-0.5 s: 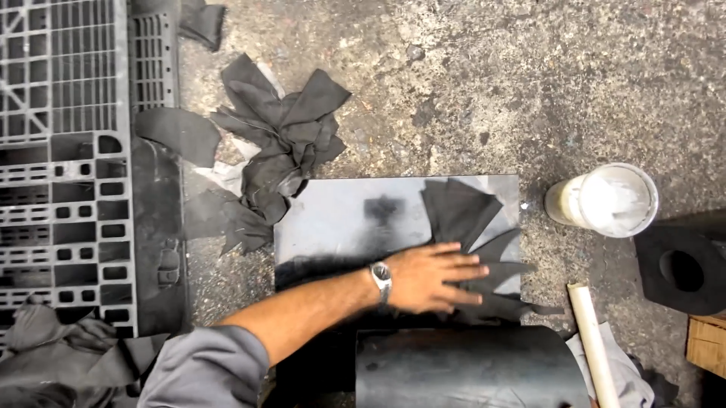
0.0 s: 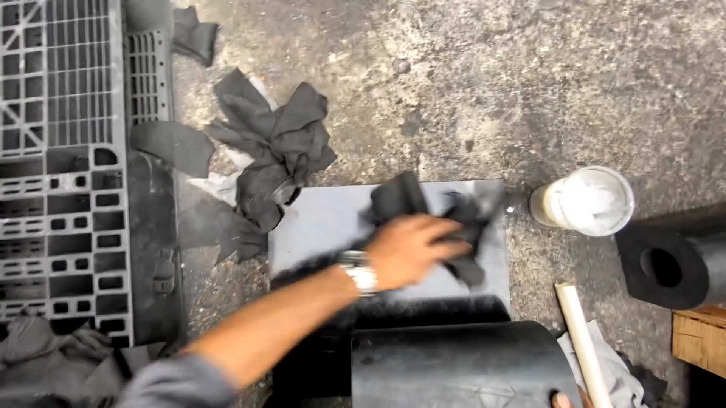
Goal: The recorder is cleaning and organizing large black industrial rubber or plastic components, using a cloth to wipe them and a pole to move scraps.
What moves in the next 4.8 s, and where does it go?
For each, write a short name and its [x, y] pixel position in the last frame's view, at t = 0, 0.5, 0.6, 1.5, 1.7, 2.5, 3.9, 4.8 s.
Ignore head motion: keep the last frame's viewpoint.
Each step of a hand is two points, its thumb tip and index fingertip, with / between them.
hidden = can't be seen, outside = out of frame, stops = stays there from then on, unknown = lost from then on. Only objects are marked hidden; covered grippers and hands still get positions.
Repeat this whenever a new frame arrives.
black D-shaped rubber fender: hidden [469, 353] [473, 346] [440, 365] [421, 322] [394, 306] stops
blue cloth: hidden hidden hidden outside outside outside outside [590, 201]
grey stitched rag bundle: [437, 224] [223, 208] [200, 186] [56, 167] stops
left hand: [431, 250]/[463, 236] [182, 245]/[207, 224] [122, 243]/[144, 217] [336, 373]/[317, 374] [332, 353]/[308, 341] outside [577, 406]/outside [278, 352]/[288, 343]

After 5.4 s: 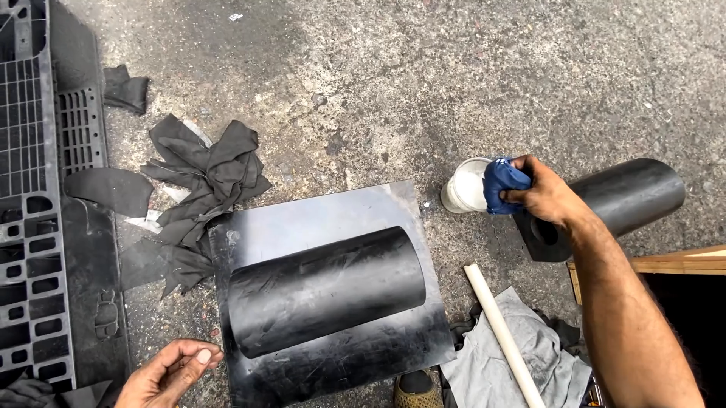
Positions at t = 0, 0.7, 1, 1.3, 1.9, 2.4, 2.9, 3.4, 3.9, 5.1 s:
black D-shaped rubber fender: [327, 291] [327, 291] [327, 291] [327, 291] [327, 291] [327, 291] [327, 291] [334, 284] [352, 285] [316, 277]
blue cloth: [504, 185] [497, 174] [490, 193] [512, 193] [436, 238] [293, 305] [253, 298] [278, 304] [273, 301] [347, 238]
left hand: [198, 362]/[209, 351] [197, 365]/[205, 360] [200, 369]/[207, 363] [197, 373]/[206, 365] [229, 369]/[234, 363] [240, 359]/[247, 354] [240, 342]/[251, 333] [210, 328]/[249, 319] [261, 314]/[275, 297] [231, 324]/[243, 301]
right hand: [502, 196]/[505, 174] [501, 192]/[502, 170] [505, 204]/[492, 186] [529, 198]/[507, 189] [466, 247]/[455, 228] [262, 324]/[258, 292] [296, 296]/[287, 278] [308, 312]/[297, 285] [290, 332]/[281, 305] [342, 259]/[341, 240]

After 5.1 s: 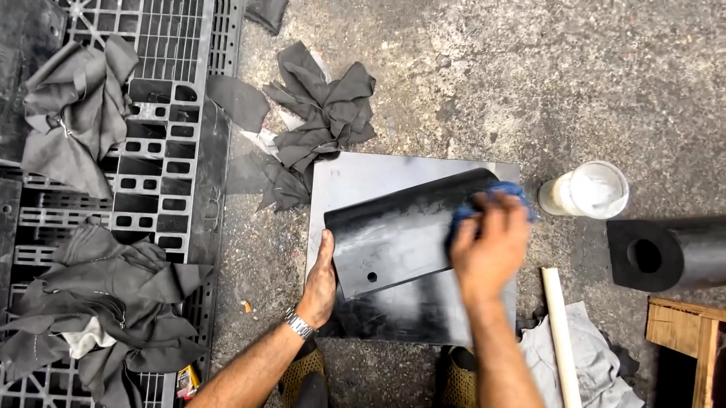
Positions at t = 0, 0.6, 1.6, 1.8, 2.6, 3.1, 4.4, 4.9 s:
black D-shaped rubber fender: [411, 233] [424, 238] [422, 237] [396, 251] [421, 245] [417, 232] [421, 224] [396, 253]
blue cloth: [495, 204] [423, 218] [348, 261] [466, 200] [370, 278] [361, 268] [366, 259] [444, 259]
left hand: [322, 248]/[327, 231] [322, 256]/[324, 235] [325, 243]/[338, 233] [310, 235]/[323, 235] [313, 230]/[318, 225] [311, 228]/[317, 220] [345, 253]/[348, 249] [290, 248]/[306, 241]
right hand: [457, 224]/[464, 205] [394, 260]/[399, 234] [378, 275]/[372, 254] [458, 217]/[458, 196] [381, 300]/[378, 272] [382, 268]/[379, 252] [382, 279]/[377, 264] [439, 275]/[449, 262]

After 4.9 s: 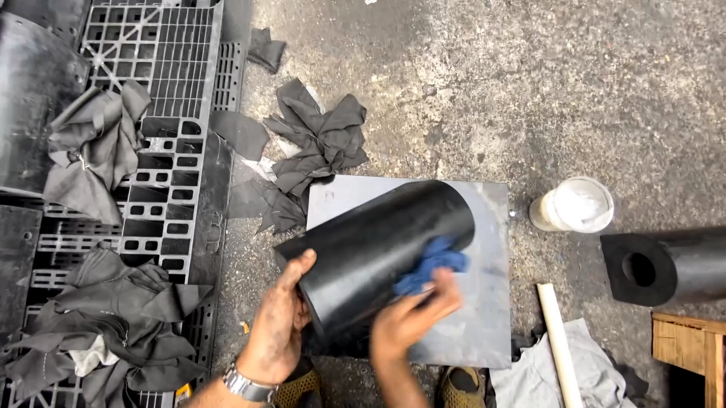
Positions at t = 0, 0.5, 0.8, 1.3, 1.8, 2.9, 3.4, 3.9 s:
black D-shaped rubber fender: [377, 256] [351, 230] [409, 300] [401, 310] [406, 309] [400, 304] [413, 312] [406, 296]
blue cloth: [431, 266] [429, 289] [559, 272] [415, 243] [416, 232] [353, 289] [332, 383] [488, 318]
left hand: [286, 260]/[302, 254] [396, 294]/[359, 257] [383, 396]/[397, 329] [415, 395]/[385, 337] [413, 383]/[383, 325] [400, 380]/[344, 251] [394, 355]/[348, 263] [401, 377]/[337, 258]
right hand: [427, 282]/[437, 269] [469, 280]/[475, 265] [596, 282]/[616, 256] [399, 259]/[426, 233] [407, 252]/[425, 227] [380, 287]/[363, 268] [350, 400]/[343, 379] [466, 339]/[489, 313]

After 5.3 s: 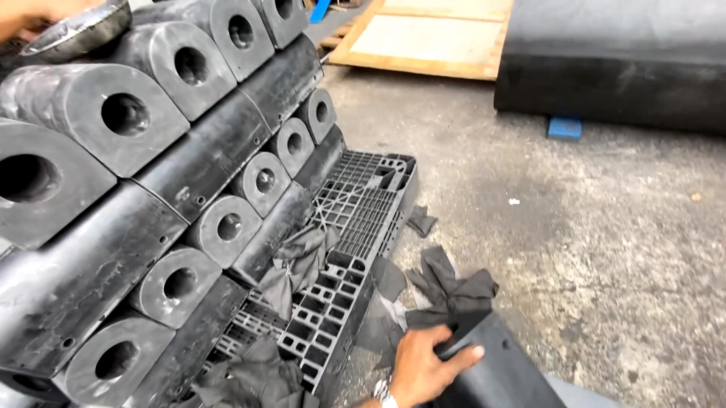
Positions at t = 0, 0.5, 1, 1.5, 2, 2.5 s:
black D-shaped rubber fender: [499, 368] [527, 390] [550, 407] outside [536, 405] [543, 405]

